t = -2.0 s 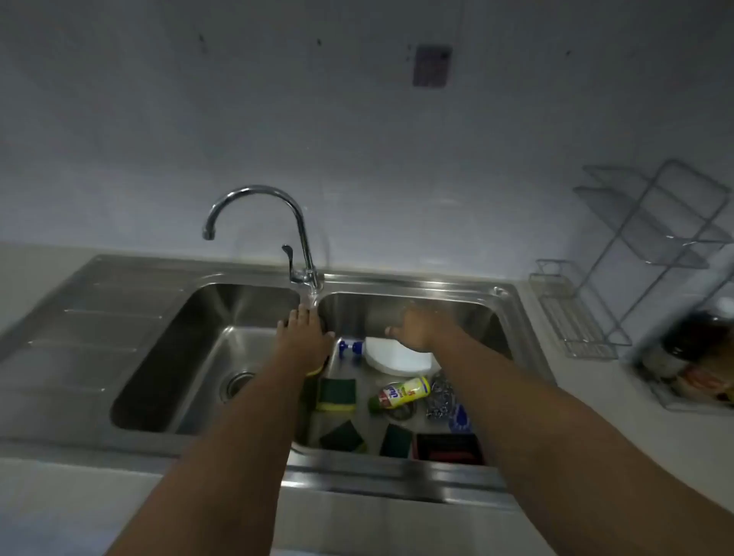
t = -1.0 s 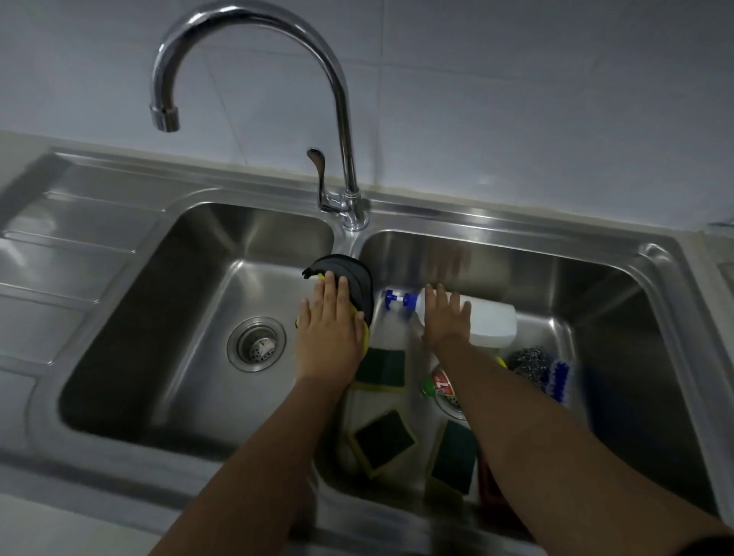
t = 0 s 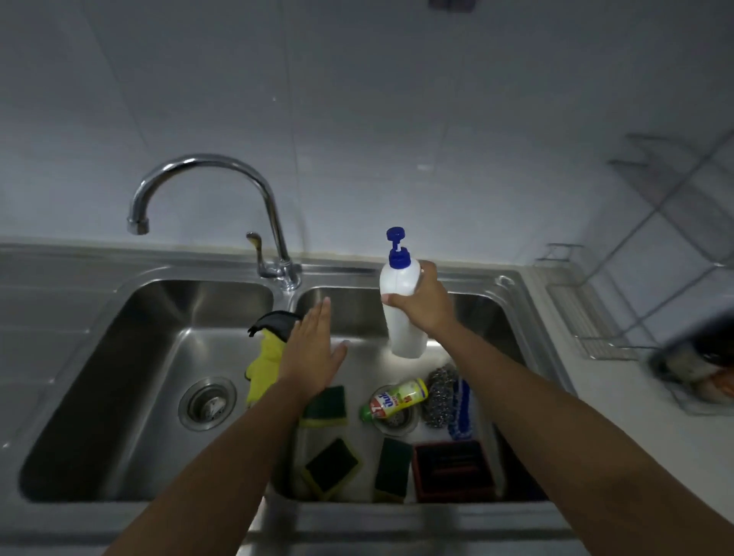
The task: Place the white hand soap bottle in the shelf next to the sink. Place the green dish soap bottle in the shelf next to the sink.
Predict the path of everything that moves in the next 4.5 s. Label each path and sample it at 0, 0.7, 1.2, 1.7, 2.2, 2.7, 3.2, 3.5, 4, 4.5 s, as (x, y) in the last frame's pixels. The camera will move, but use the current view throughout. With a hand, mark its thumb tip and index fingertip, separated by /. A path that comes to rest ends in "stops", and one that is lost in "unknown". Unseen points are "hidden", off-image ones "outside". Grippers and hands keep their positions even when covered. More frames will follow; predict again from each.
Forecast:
white hand soap bottle with blue pump: (403, 304) (619, 171) outside (724, 137) (679, 120) (671, 113) (676, 111) stops
left hand: (348, 339)/(324, 296) (606, 227)/(590, 152) outside (721, 162)/(711, 113) (683, 148)/(669, 101) (672, 141)/(658, 97) (659, 144)/(642, 106) (570, 176)/(563, 137) (364, 320)/(347, 286) (294, 374)/(275, 346)
right hand: (383, 297)/(411, 266) (644, 150)/(712, 110) outside outside (706, 89)/outside (700, 87)/outside (710, 99)/outside (645, 143)/(673, 101) (431, 329)/(435, 297) (371, 417)/(369, 384)

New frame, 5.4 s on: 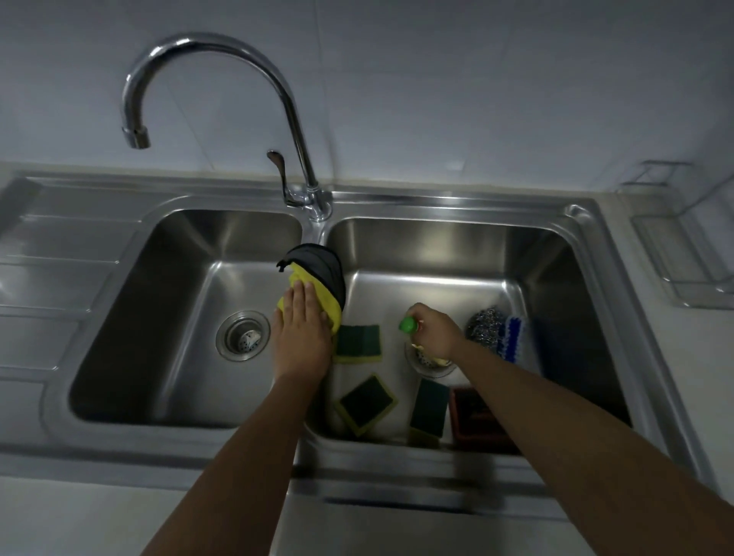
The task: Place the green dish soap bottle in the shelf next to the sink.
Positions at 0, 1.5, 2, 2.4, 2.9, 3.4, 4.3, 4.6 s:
green-capped dish soap bottle: (417, 336) outside outside outside outside outside outside outside
left hand: (321, 311)/(306, 286) outside outside outside outside outside (491, 300)/(475, 260) (482, 346)/(469, 307)
right hand: (416, 339)/(407, 324) outside outside outside outside outside (560, 307)/(579, 273) (516, 349)/(529, 327)

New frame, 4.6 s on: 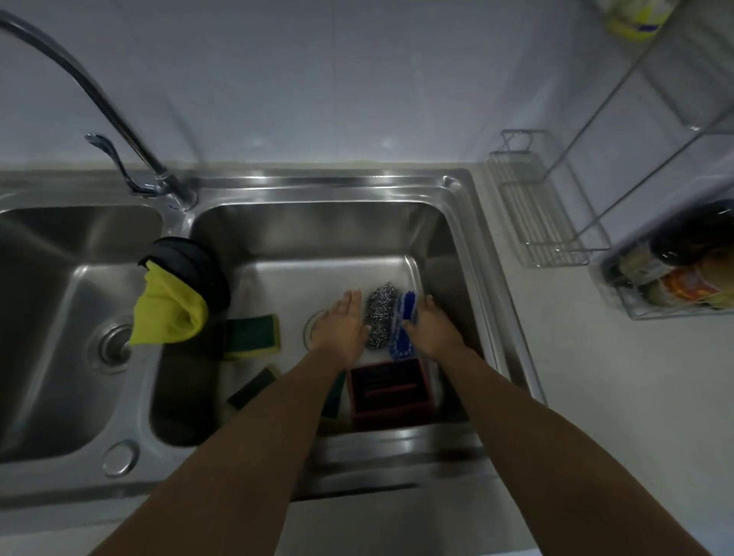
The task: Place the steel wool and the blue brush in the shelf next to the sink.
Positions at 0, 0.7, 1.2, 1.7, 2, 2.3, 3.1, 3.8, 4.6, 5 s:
steel wool scrubber: (381, 315) (371, 298) (371, 300) (386, 277) (412, 216) (516, 39) outside outside (728, 35) outside
blue scrub brush: (405, 322) (402, 305) (402, 306) (412, 291) (452, 228) (577, 73) outside outside outside outside
left hand: (366, 323)/(353, 285) (370, 332)/(370, 296) (367, 331)/(371, 297) (385, 309)/(383, 272) (406, 257)/(408, 206) (503, 132)/(509, 28) outside outside outside/(723, 58) outside
right hand: (404, 322)/(419, 299) (395, 319)/(415, 300) (390, 337)/(413, 299) (409, 308)/(415, 287) (450, 260)/(463, 218) (564, 132)/(596, 56) outside outside outside outside

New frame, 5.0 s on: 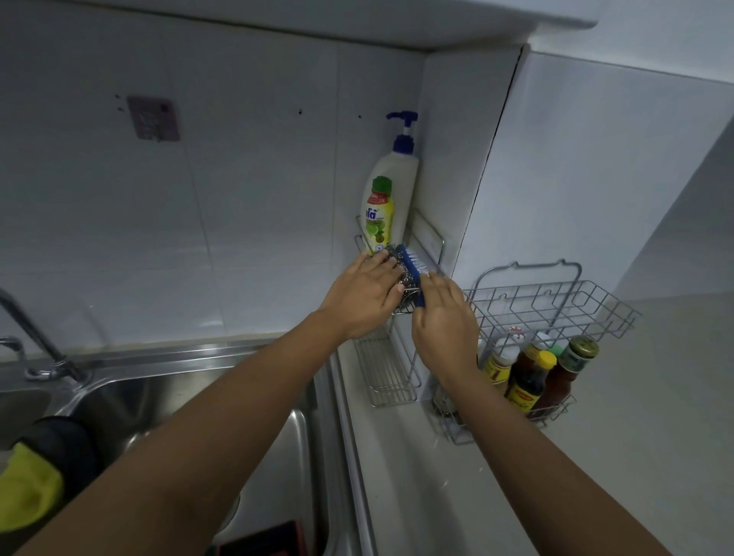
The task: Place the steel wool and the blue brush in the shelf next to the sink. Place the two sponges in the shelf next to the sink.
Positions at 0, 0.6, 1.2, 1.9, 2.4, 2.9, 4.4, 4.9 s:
green and yellow sponge: (115, 516) (115, 516) (115, 516) (109, 520) (152, 481) (248, 386) (368, 322) (378, 335)
green and yellow sponge: hidden hidden hidden outside (123, 554) (205, 408) (313, 336) (347, 310)
left hand: (400, 284)/(401, 263) (264, 391)/(258, 354) (115, 555)/(95, 518) outside outside/(102, 533) (206, 427)/(191, 391) (312, 348)/(303, 325) (351, 321)/(342, 310)
right hand: (423, 305)/(426, 280) (312, 398)/(321, 354) (171, 510)/(181, 466) (126, 539)/(120, 496) (149, 503)/(170, 463) (238, 406)/(261, 378) (361, 326)/(372, 329) (362, 378)/(367, 344)

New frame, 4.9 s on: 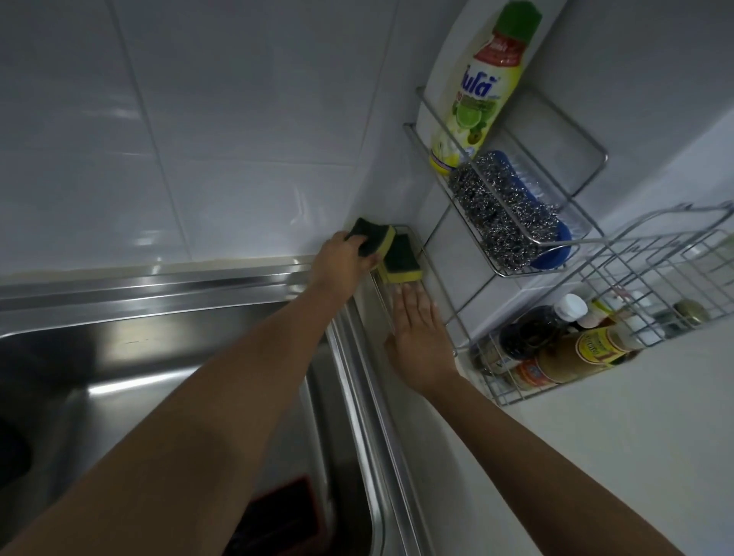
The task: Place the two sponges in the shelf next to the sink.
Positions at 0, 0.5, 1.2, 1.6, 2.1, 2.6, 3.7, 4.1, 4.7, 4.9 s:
green and yellow sponge: (372, 237) (385, 234) (400, 243) (399, 244) (395, 256) stops
green and yellow sponge: hidden hidden hidden hidden hidden hidden outside (175, 515) (364, 282) (394, 249)
left hand: (380, 255)/(362, 235) (380, 257)/(374, 232) (402, 265)/(392, 244) (400, 262)/(390, 248) (345, 293)/(340, 261) (170, 547)/(155, 511) outside outside (335, 328)/(320, 300) (367, 291)/(355, 265)
right hand: (394, 332)/(401, 287) (387, 340)/(401, 292) (392, 350)/(405, 302) (392, 348)/(404, 304) (374, 346)/(388, 300) (235, 499)/(243, 430) outside/(176, 524) (204, 520)/(207, 454) (358, 296)/(383, 267) (389, 262)/(411, 243)

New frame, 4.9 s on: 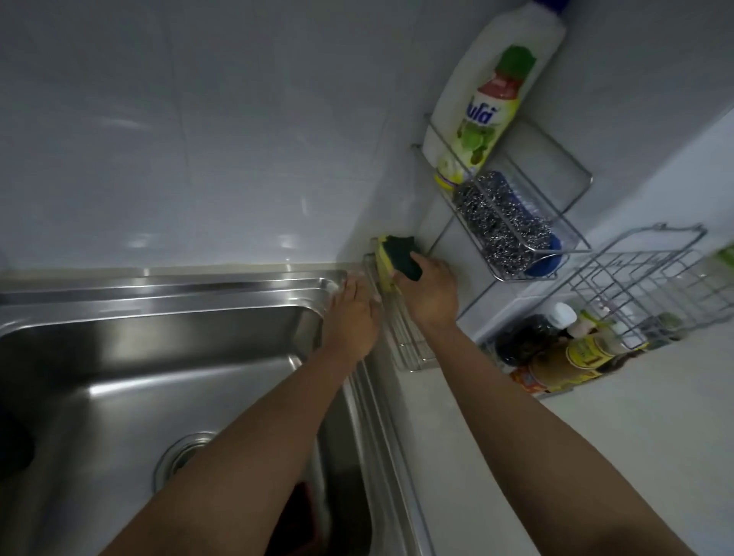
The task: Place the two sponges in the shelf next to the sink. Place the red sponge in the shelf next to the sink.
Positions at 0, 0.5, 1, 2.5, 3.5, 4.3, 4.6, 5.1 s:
green and yellow sponge: (399, 258) (405, 244) stops
red sponge with black handle: (296, 519) (296, 519) (296, 519) (274, 511) (274, 504) (331, 385) (388, 353) (422, 325)
left hand: (372, 297)/(360, 273) (394, 285)/(385, 258) (394, 286)/(386, 262) outside outside (357, 498)/(306, 414) (407, 428)/(380, 360) (435, 373)/(428, 328)
right hand: (393, 271)/(413, 254) (394, 249)/(409, 250) (412, 257)/(410, 248) (278, 541)/(279, 486) (275, 544)/(268, 524) (344, 417)/(344, 413) (414, 366)/(410, 366) (445, 320)/(444, 317)

